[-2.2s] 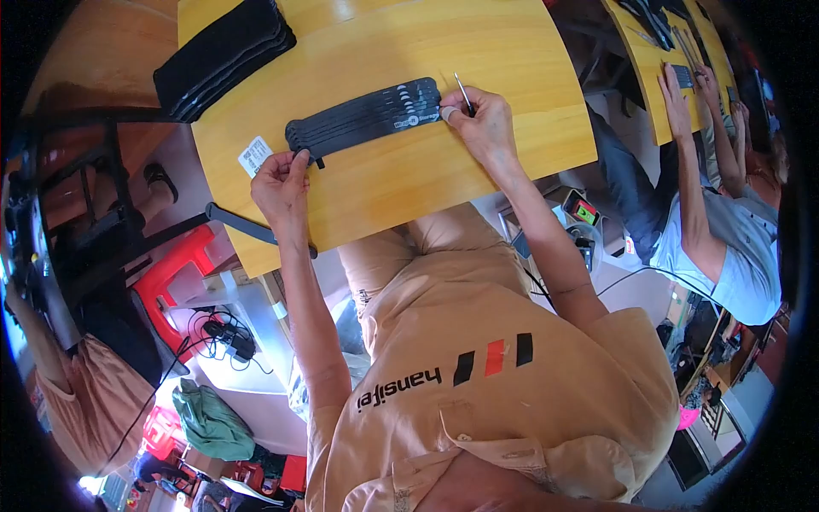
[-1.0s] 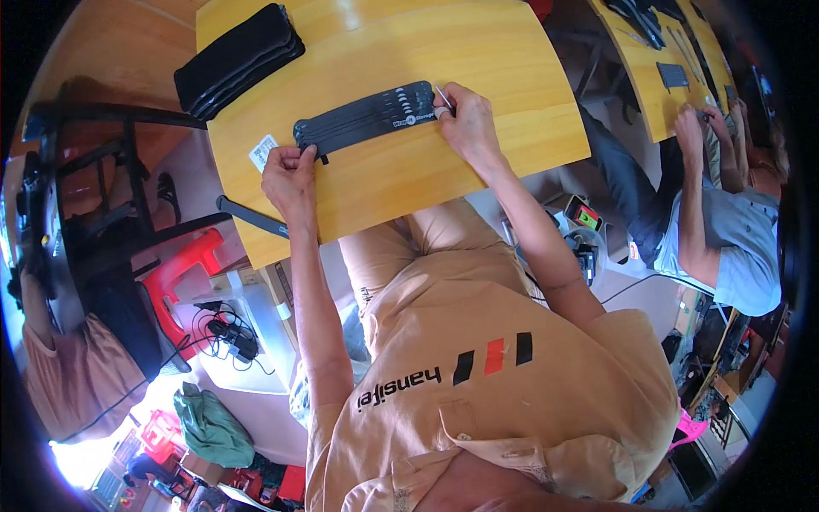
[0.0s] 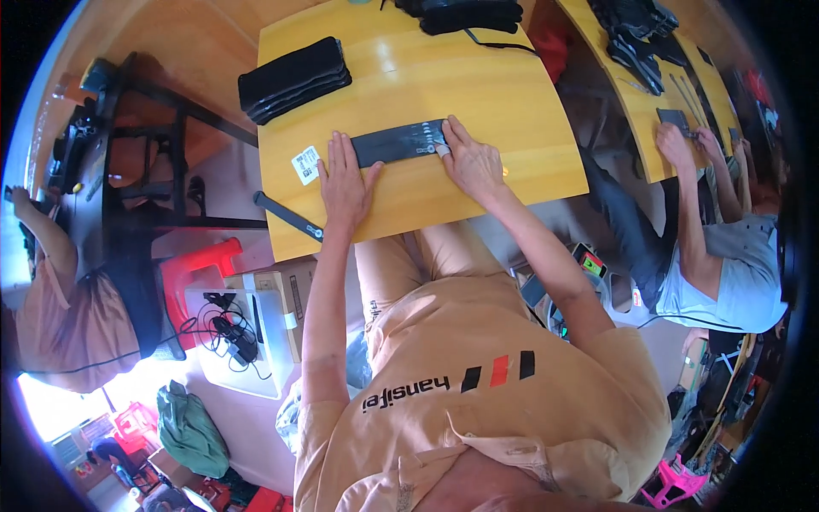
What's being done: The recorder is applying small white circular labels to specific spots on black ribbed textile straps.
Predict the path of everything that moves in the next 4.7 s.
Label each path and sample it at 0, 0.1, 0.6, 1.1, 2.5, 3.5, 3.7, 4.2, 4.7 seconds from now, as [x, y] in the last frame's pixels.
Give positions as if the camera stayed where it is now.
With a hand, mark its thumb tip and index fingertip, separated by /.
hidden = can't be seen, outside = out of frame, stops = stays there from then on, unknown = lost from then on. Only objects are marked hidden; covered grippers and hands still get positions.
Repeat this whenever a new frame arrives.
bundle of black straps: [289, 216] [289, 216] [293, 218] [321, 211] [296, 213] [309, 212] [304, 212] stops
left hand: [378, 163]/[343, 134] [370, 162]/[337, 136] [314, 223]/[294, 230] [342, 210]/[338, 213] [350, 232]/[358, 208] [360, 234]/[366, 213] [361, 234]/[366, 213] [369, 230]/[368, 212] [370, 225]/[368, 209]
right hand: [444, 147]/[449, 124] [441, 149]/[445, 124] [453, 140]/[456, 121] [390, 254]/[375, 233] [429, 247]/[380, 221] [437, 254]/[386, 229] [434, 251]/[386, 228] [434, 238]/[390, 223] [430, 233]/[393, 220]

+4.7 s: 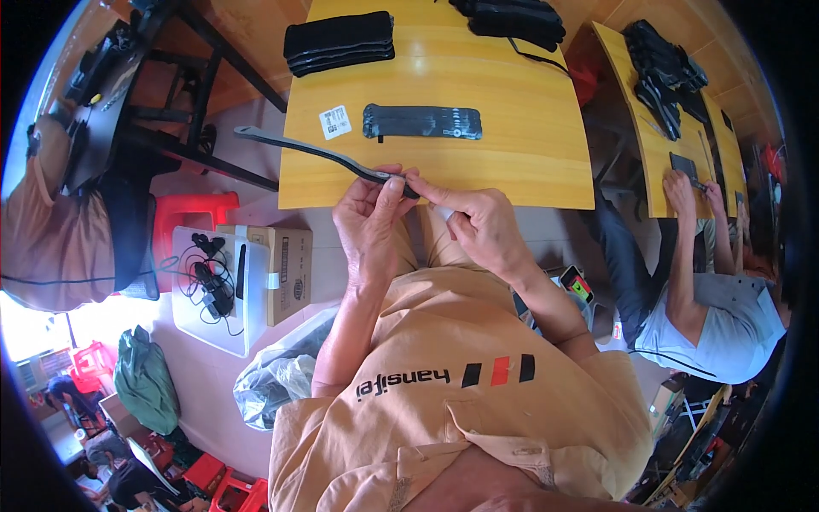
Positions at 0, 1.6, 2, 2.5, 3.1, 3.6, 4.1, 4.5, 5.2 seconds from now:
bundle of black straps: [328, 155] [331, 141] [336, 130] [348, 130] [341, 133] [344, 125] [339, 133] [345, 126] [403, 146]
yellow-handled metal pick: hidden [413, 208] [442, 233] [414, 201] [440, 227] [428, 213] [415, 197] [440, 221] [453, 229]
left hand: [394, 178]/[394, 166] [393, 192]/[396, 212] [406, 191]/[400, 213] [398, 184]/[397, 209] [402, 184]/[399, 210] [406, 178]/[400, 196] [402, 186]/[398, 204] [401, 181]/[399, 204] [403, 209]/[399, 234]
right hand: [447, 202]/[417, 179] [441, 215]/[402, 184] [428, 217]/[399, 194] [439, 211]/[407, 178] [434, 214]/[399, 185] [427, 201]/[405, 171] [427, 200]/[405, 175] [427, 197]/[403, 182] [427, 226]/[428, 217]

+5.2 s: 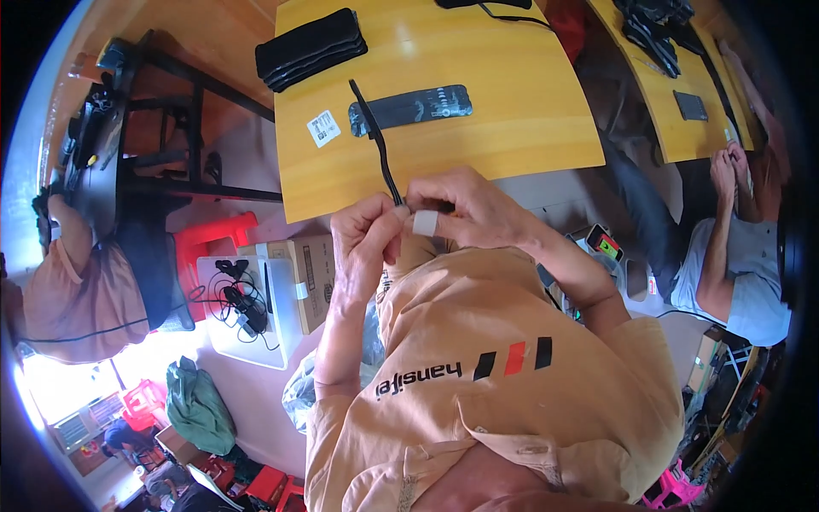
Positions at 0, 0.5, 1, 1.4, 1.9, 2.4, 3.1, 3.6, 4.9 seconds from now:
bundle of black straps: [380, 143] [412, 170] [414, 183] [385, 220] [258, 235] [306, 165] stops
black strap with white logo: hidden hidden hidden [449, 191] [622, 98] [587, 81] [409, 161] [393, 171] [415, 129]
yellow-handled metal pick: [448, 217] [460, 224] [454, 216] [502, 233] [659, 166] [629, 149] [548, 164] [502, 182] [499, 118]
left hand: [394, 206]/[395, 232] [409, 228]/[406, 250] [423, 208]/[414, 238] [332, 232]/[322, 264] [222, 284]/[226, 305] [308, 198]/[328, 210] [418, 160]/[450, 187] [409, 153]/[429, 153] [358, 138]/[354, 139]
right hand: [422, 218]/[423, 209] [434, 235]/[452, 246] [431, 208]/[450, 221] [504, 159]/[498, 178] [689, 115]/[678, 111] [647, 111]/[647, 130] [497, 196]/[500, 191] [472, 167]/[471, 172] [476, 122]/[479, 124]

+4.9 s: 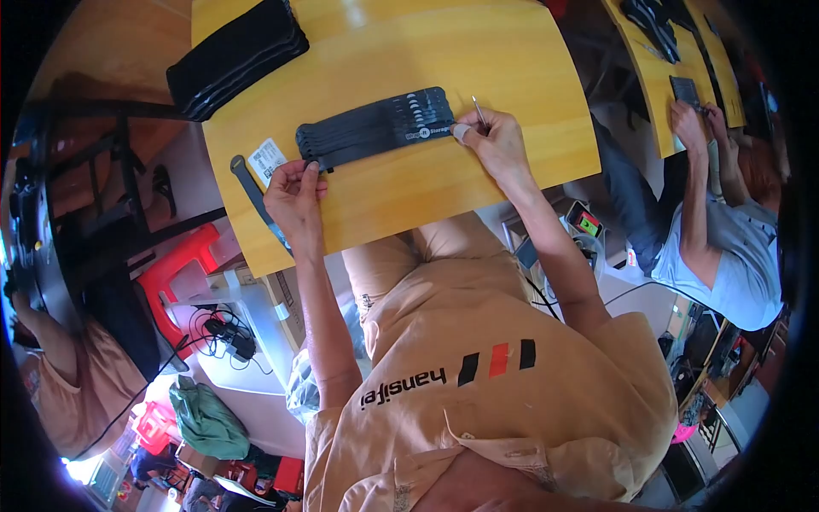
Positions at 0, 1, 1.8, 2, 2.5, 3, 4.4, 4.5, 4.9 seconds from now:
bundle of black straps: [257, 201] [257, 201] [257, 201] [257, 201] [257, 201] [257, 201] [257, 205] [260, 211] [308, 230]
left hand: [313, 164]/[309, 164] [313, 163]/[307, 165] [312, 162]/[307, 165] [312, 162]/[307, 165] [314, 161]/[307, 165] [313, 157]/[307, 162] [286, 227]/[268, 231] [287, 228]/[274, 230] [329, 238]/[328, 228]
right hand: [456, 129]/[459, 131] [455, 127]/[459, 131] [455, 128]/[458, 131] [455, 127]/[458, 130] [456, 127]/[460, 129] [454, 124]/[456, 125] [449, 110]/[453, 82] [455, 112]/[456, 88] [388, 268]/[363, 255]

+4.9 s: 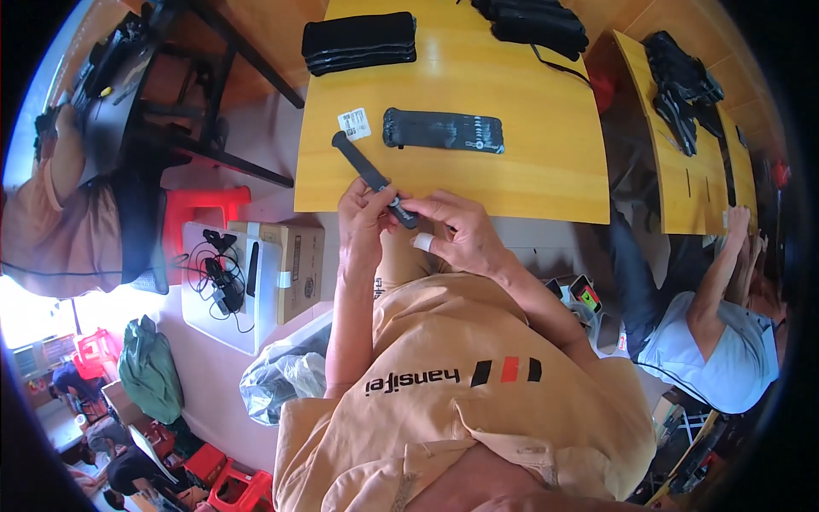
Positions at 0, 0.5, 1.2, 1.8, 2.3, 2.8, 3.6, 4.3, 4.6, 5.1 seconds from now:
bundle of black straps: [371, 177] [366, 169] [358, 165] [341, 161] [328, 171] [330, 192] [340, 174] [344, 165] [346, 160] [344, 142]
yellow-handled metal pick: hidden [470, 237] [439, 226] [441, 225] hidden hidden hidden hidden hidden hidden
left hand: [388, 185]/[388, 181] [389, 192]/[400, 176] [393, 195]/[397, 173] [405, 200]/[394, 174] [399, 202]/[395, 181] [406, 217]/[406, 221] [406, 216]/[412, 218] [400, 219]/[401, 229] [408, 214]/[406, 223] [407, 205]/[401, 217]
right hand: [426, 225]/[414, 200] [446, 217]/[428, 191] [451, 229]/[424, 193] [461, 232]/[425, 200] [461, 231]/[424, 202] [442, 231]/[410, 206] [443, 226]/[413, 203] [433, 230]/[412, 209] stops

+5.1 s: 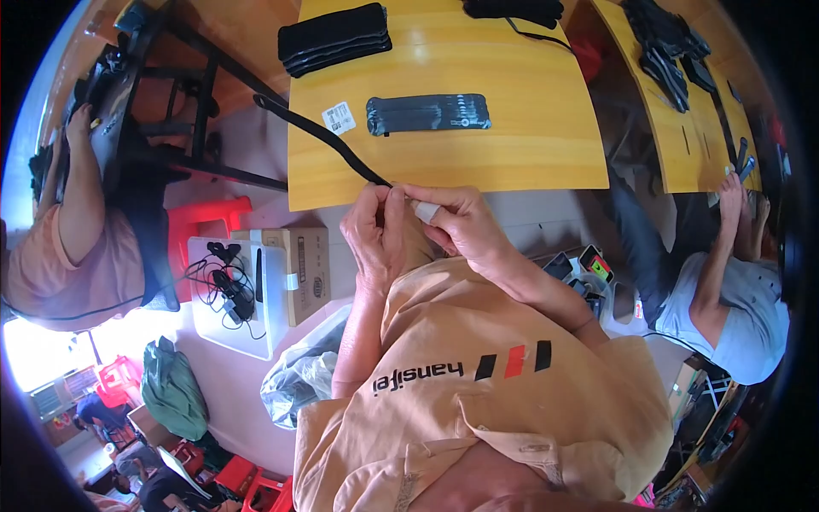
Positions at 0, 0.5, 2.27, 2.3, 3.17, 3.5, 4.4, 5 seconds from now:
bundle of black straps: [326, 136] [349, 125] [452, 194] [450, 188] [204, 209] [252, 158] [340, 149] [340, 149]
black strap with white logo: hidden hidden [457, 233] [453, 226] [592, 144] [597, 138] [578, 148] [395, 183]
yellow-handled metal pick: hidden hidden [476, 244] [475, 239] [634, 216] [634, 182] [579, 190] [542, 196]
left hand: [394, 188]/[391, 201] [391, 183]/[386, 201] [420, 227]/[407, 253] [419, 220]/[409, 246] [183, 240]/[188, 264] [231, 204]/[247, 203] [336, 199]/[362, 220] [432, 161]/[448, 164]
right hand: [420, 210]/[397, 189] [418, 210]/[389, 190] [467, 220]/[483, 246] [467, 211]/[482, 238] [668, 164]/[654, 198] [662, 149]/[657, 169] [604, 194]/[621, 199] [505, 218]/[509, 207]

